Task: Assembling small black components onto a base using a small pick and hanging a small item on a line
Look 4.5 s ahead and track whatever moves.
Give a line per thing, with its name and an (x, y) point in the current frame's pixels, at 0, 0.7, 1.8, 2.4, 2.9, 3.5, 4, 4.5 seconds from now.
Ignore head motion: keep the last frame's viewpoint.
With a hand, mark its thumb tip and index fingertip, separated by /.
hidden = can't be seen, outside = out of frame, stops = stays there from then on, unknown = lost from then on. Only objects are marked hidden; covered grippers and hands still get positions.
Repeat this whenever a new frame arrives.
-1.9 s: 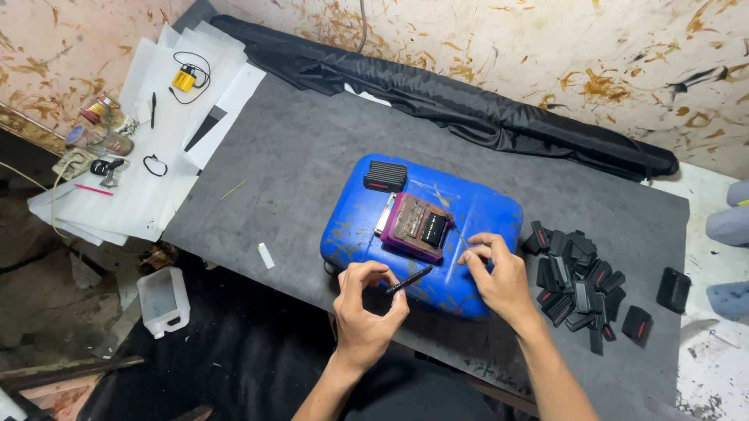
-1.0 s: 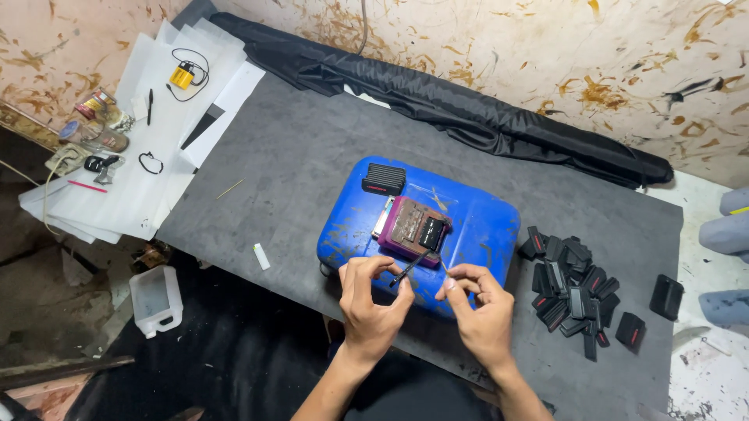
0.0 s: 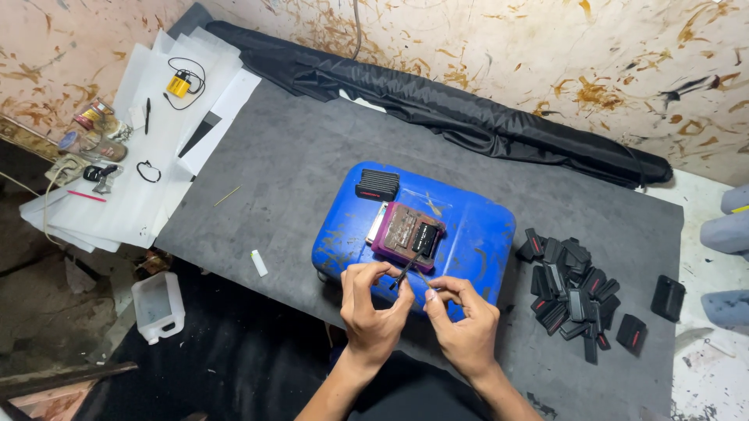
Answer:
black rectangular tag with red lettering: (411, 264) (406, 264) (406, 263) (406, 265) (406, 265) (404, 265) (414, 317) (414, 320)
small thin pick: (421, 278) (413, 285) (417, 278) (435, 262) (420, 273) (410, 284) (428, 285) (418, 296)
left hand: (399, 275)/(388, 267) (395, 273)/(385, 264) (397, 271)/(387, 262) (400, 271)/(388, 262) (400, 272)/(386, 262) (400, 271)/(385, 262) (404, 314)/(401, 268) (402, 316)/(399, 268)
right hand: (430, 291)/(433, 284) (425, 294)/(425, 292) (428, 287)/(427, 286) (445, 274)/(445, 268) (431, 286)/(431, 281) (422, 294)/(422, 290) (442, 283)/(440, 282) (431, 294)/(427, 293)

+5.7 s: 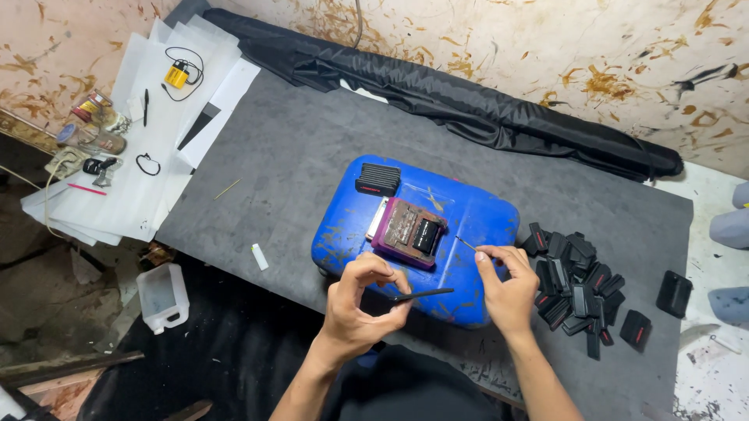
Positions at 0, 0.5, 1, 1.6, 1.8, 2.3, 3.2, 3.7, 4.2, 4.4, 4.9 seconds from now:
black rectangular tag with red lettering: (423, 295) (393, 272) (381, 266) (400, 282) (391, 292) (295, 344) outside hidden hidden hidden hidden
small thin pick: (467, 244) (453, 231) (448, 235) (450, 239) (450, 239) (450, 239) hidden hidden hidden hidden hidden
left hand: (408, 297)/(391, 273) (383, 279)/(360, 259) (372, 272)/(349, 255) (394, 288)/(370, 268) (386, 299)/(362, 278) (301, 345)/(273, 322) outside unknown
right hand: (480, 253)/(478, 251) (466, 239)/(462, 239) (455, 242)/(456, 244) (408, 286)/(406, 275) (397, 291)/(396, 290) (311, 348)/(317, 347) outside outside unknown

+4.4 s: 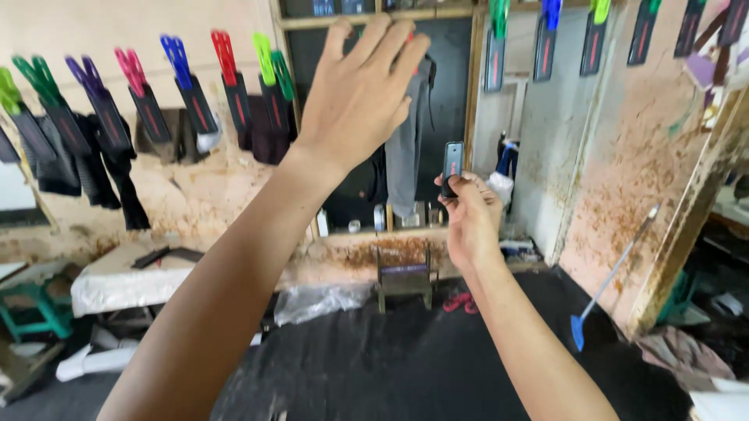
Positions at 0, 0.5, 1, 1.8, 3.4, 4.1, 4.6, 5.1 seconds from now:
black rectangular tag with red lettering: (453, 170) (422, 120) (413, 102) (409, 92) (439, 74) (439, 74) (439, 74) hidden
red plastic clothespin: (413, 53) (410, 46) (403, 35) (405, 37) (424, 35) (450, 28) (466, 38) hidden
left hand: (401, 96)/(422, 41) (415, 63)/(407, 30) (410, 4)/(398, 28) (419, 1)/(400, 24) outside/(403, 22) outside/(436, 9) (455, 194)/(463, 182) outside
right hand: (452, 179)/(452, 178) (419, 127)/(422, 126) (414, 109)/(419, 113) (407, 100)/(415, 106) (439, 120)/(425, 114) (452, 171)/(435, 160) (498, 258)/(492, 274) outside

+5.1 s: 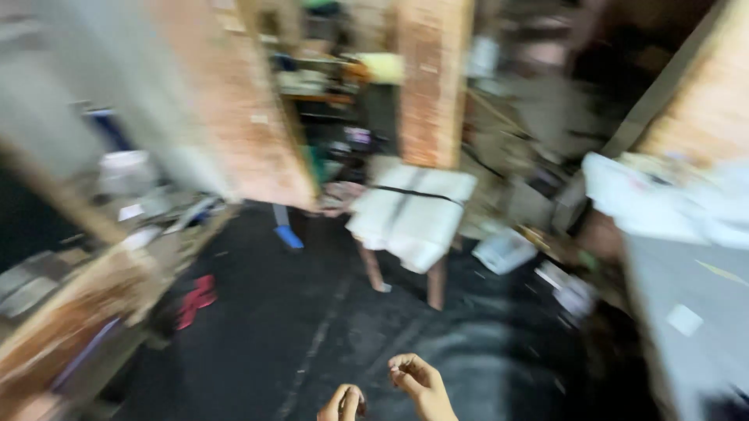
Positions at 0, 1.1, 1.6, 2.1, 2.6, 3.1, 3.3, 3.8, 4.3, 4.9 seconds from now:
left hand: (353, 388)/(363, 403) outside outside outside outside outside outside outside outside outside
right hand: (393, 369)/(390, 366) outside outside outside outside outside outside outside outside outside

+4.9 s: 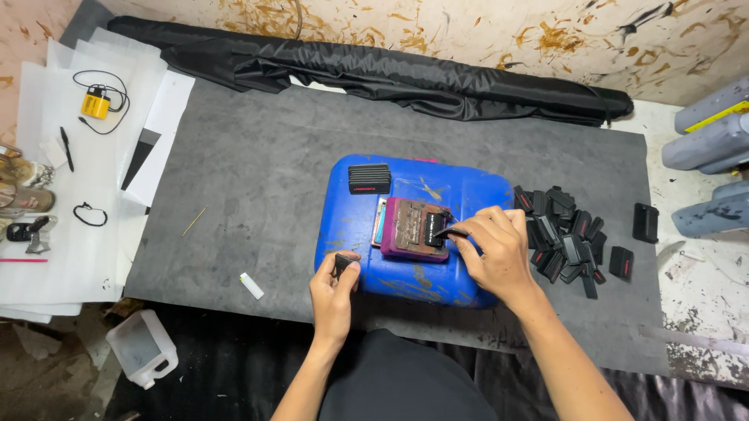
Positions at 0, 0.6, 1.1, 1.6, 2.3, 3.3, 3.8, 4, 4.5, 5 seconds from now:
black rectangular tag with red lettering: (451, 232) (447, 230) (439, 232) (454, 236) (466, 250) (426, 316) (457, 236) (447, 230) (453, 232) (455, 234)
black rectangular tag with red lettering: (344, 265) (340, 266) (334, 268) (330, 267) (354, 240) (346, 245) stops
left hand: (356, 264)/(359, 258) (353, 264)/(356, 258) (347, 265)/(351, 259) (346, 261)/(345, 252) (354, 248)/(352, 230) (410, 319)/(403, 311) (380, 281)/(380, 274) (374, 281)/(375, 276) (375, 270)/(377, 267) (376, 271)/(378, 267)
right hand: (449, 231)/(452, 232) (441, 229)/(445, 230) (439, 231)/(444, 232) (457, 233)/(461, 234) (471, 248)/(464, 253) (415, 316)/(420, 315) (451, 236)/(457, 237) (441, 229)/(447, 229) (448, 231)/(455, 232) (457, 232)/(462, 234)

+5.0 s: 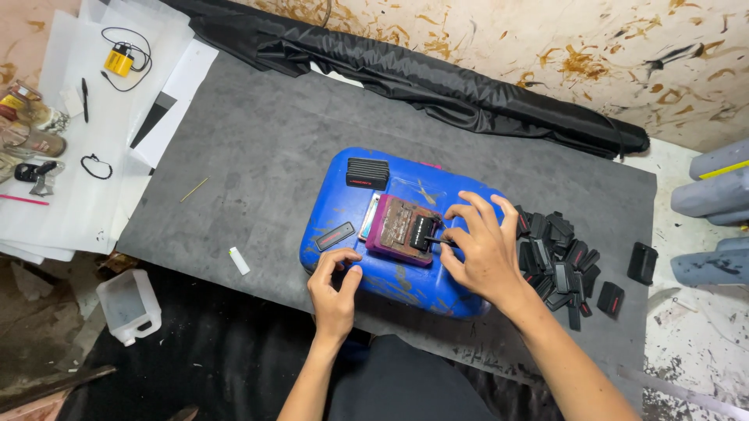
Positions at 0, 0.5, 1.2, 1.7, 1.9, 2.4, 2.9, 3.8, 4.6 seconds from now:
black rectangular tag with red lettering: (442, 241) (441, 244) (464, 280) (458, 275) (451, 243) (430, 226) (436, 229) (431, 234) (442, 241)
left hand: (358, 265)/(360, 262) (352, 268)/(354, 264) (446, 280)/(442, 273) (451, 290)/(443, 285) (412, 284)/(408, 255) (350, 283)/(352, 266) (350, 277)/(353, 263) stops
right hand: (444, 240)/(449, 242) (446, 239)/(452, 240) (459, 279)/(465, 278) (450, 280)/(455, 279) (445, 245)/(451, 247) (425, 226)/(432, 228) (431, 230)/(440, 233) (434, 236)/(439, 236) (447, 244)/(454, 241)

